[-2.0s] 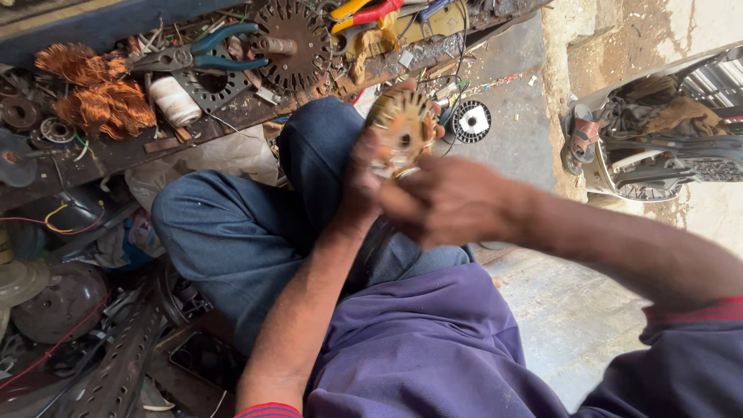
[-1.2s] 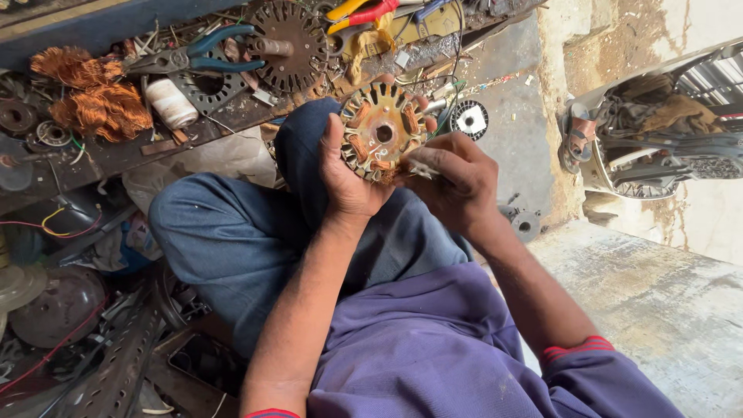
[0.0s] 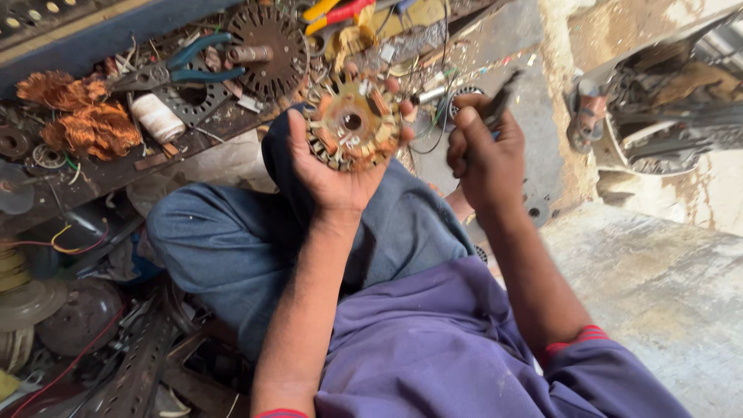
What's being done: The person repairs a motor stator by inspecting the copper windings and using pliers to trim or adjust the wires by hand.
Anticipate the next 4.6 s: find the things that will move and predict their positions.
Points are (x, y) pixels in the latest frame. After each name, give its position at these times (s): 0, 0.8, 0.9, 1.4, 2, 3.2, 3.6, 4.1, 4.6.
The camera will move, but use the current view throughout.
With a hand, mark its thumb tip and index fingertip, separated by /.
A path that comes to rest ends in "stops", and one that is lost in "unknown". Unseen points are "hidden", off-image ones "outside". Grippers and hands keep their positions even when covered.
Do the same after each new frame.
round motor stator with copper windings: (352, 123) (358, 122) (359, 124) (370, 127) (380, 133) (375, 144) (357, 139) (366, 137) (368, 136)
small wire cutters with one blue grip: (497, 104) (446, 202) (430, 215) (435, 202) (427, 194) (416, 204) (454, 181) (396, 197) (380, 202)
left hand: (289, 108)/(357, 72) (293, 110)/(360, 72) (295, 111)/(362, 73) (312, 119)/(373, 75) (330, 126)/(385, 79) (324, 146)/(384, 90) (293, 133)/(364, 84) (305, 129)/(369, 78) (315, 130)/(371, 76)
right hand: (452, 128)/(452, 112) (430, 225)/(425, 204) (426, 246)/(410, 224) (437, 236)/(414, 221) (437, 224)/(424, 224) (407, 221)/(412, 217) (433, 188)/(446, 200) (403, 192)/(383, 163) (400, 197)/(392, 174)

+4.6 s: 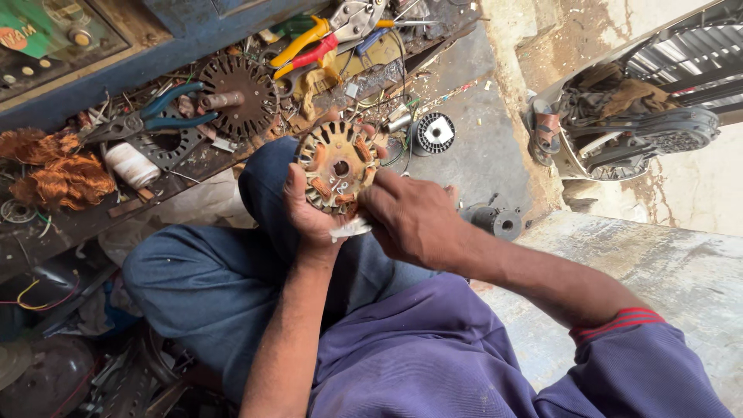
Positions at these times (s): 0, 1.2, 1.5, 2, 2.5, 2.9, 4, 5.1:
small wire cutters with one blue grip: (355, 228) (357, 215) (384, 209) (426, 222) (397, 238) (422, 255) (406, 255) (401, 223)
left hand: (286, 167)/(335, 113) (274, 157)/(331, 113) (279, 156)/(336, 116) (264, 155)/(327, 114) (265, 160)/(329, 118) (267, 161)/(330, 119) (267, 157)/(334, 118) (299, 171)/(347, 120)
right hand: (374, 220)/(364, 200) (368, 208)/(357, 187) (374, 192)/(376, 182) (411, 235)/(406, 227) (399, 256)/(392, 247) (430, 301)/(406, 277) (405, 272)/(410, 261) (411, 245)/(397, 243)

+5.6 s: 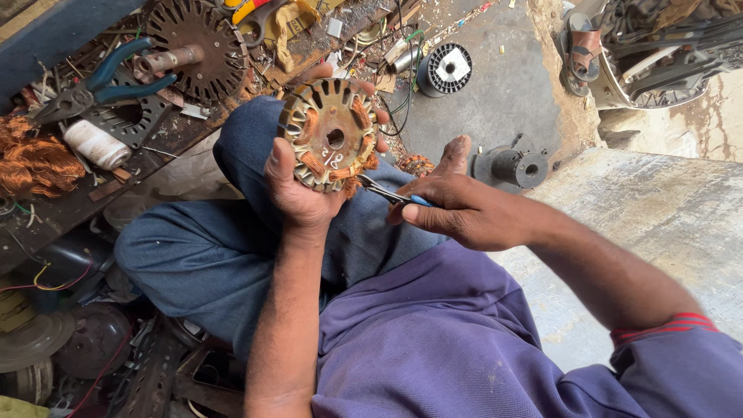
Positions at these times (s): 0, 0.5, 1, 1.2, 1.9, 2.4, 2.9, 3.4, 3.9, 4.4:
round motor stator with copper windings: (331, 136) (330, 137) (342, 143) (333, 150) (319, 146) (313, 138) stops
small wire cutters with one blue grip: (392, 194) (394, 189) (394, 185) (381, 183) (388, 196) (394, 194) (357, 194) (396, 160) (351, 201) (351, 185)
left hand: (273, 146)/(327, 74) (275, 148)/(328, 75) (313, 168)/(347, 83) (293, 169)/(339, 88) (256, 157)/(318, 88) (239, 143)/(309, 80) (244, 139)/(316, 78) (242, 139)/(311, 78) (238, 140)/(304, 76) (246, 143)/(309, 76)
right hand: (406, 214)/(394, 220) (406, 210)/(398, 213) (391, 204)/(416, 209) (387, 197)/(424, 214) (374, 212)/(390, 210) (378, 188)/(371, 167) (370, 186)/(349, 167) (372, 165)/(370, 148) (362, 196)/(339, 160) (366, 189)/(352, 170)

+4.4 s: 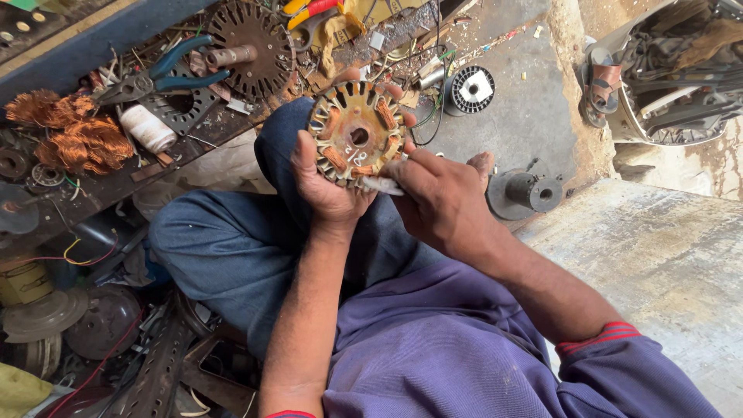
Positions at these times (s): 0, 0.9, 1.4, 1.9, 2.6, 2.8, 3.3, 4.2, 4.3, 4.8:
round motor stator with copper windings: (358, 135) (348, 132) (356, 133) (354, 130) (343, 128) (346, 128) stops
small wire cutters with one blue grip: (383, 186) (418, 195) (377, 188) (374, 202) (459, 158) (441, 195) (432, 214) (438, 216) (423, 221) (494, 223)
left hand: (294, 136)/(356, 79) (277, 124)/(349, 76) (289, 123)/(360, 79) (288, 121)/(357, 76) (274, 119)/(346, 75) (276, 119)/(351, 76) stops
right hand: (396, 191)/(386, 171) (399, 194)/(396, 169) (392, 185)/(385, 170) (391, 187)/(385, 164) (446, 167)/(438, 152) (428, 201)/(423, 183) (429, 225)/(408, 222) (430, 236)/(426, 231) (409, 243)/(401, 227) (482, 242)/(470, 240)

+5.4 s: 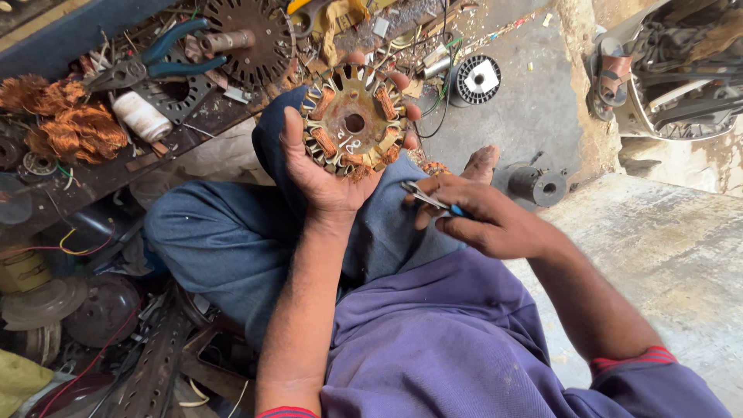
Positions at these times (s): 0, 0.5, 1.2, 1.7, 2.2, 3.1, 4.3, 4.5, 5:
round motor stator with copper windings: (353, 122) (371, 125) (386, 131) (364, 124) stops
small wire cutters with one blue grip: (434, 202) (429, 191) (432, 187) (418, 189) (409, 189) (400, 188) (492, 150) (490, 146) (487, 153)
left hand: (281, 110)/(359, 66) (312, 126)/(373, 65) (344, 142)/(392, 70) (300, 128)/(364, 62) (287, 120)/(360, 62) (283, 121)/(357, 66) (282, 115)/(362, 66) (283, 116)/(364, 67) (289, 115)/(364, 65)
right hand: (445, 230)/(422, 226) (437, 223)/(419, 212) (448, 212)/(429, 218) (417, 204)/(411, 205) (404, 204)/(409, 207) (399, 206)/(412, 196) (464, 199)/(453, 154) (455, 177)/(464, 145) (449, 170)/(458, 151)

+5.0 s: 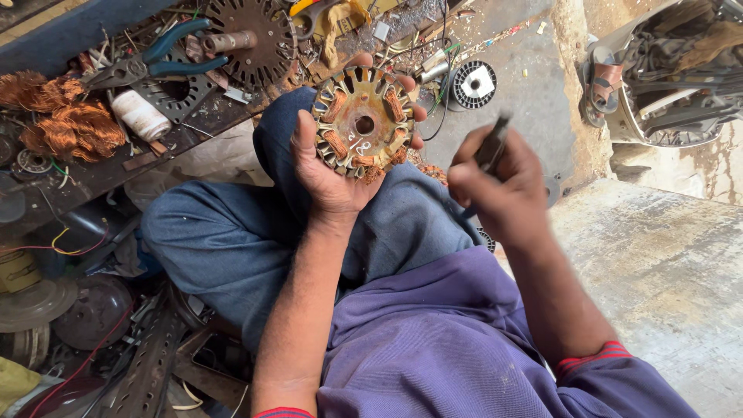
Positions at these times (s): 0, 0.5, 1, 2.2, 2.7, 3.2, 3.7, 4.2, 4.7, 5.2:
round motor stator with copper windings: (363, 123) (372, 124) (371, 121) (373, 118) (375, 116) (374, 118) (373, 119) (376, 118) (365, 172) (303, 255)
small wire cutters with one blue grip: (489, 154) (419, 176) (400, 186) (411, 174) (409, 171) (444, 155) (400, 209) (427, 192) (436, 200) (390, 233)
left hand: (294, 114)/(368, 66) (307, 114)/(376, 69) (308, 115)/(373, 64) (316, 110)/(373, 64) (312, 106)/(377, 62) (311, 112)/(377, 62) (311, 103)/(379, 63) (312, 101)/(383, 61) (306, 184)/(350, 120) (291, 299)/(266, 228)
right hand: (451, 171)/(460, 153) (400, 180)/(395, 158) (403, 189)/(393, 164) (415, 178)/(392, 150) (410, 170)/(409, 145) (411, 148)/(423, 135) (401, 191)/(369, 171) (421, 180)/(418, 149) (423, 190)/(406, 187) (365, 252)/(357, 234)

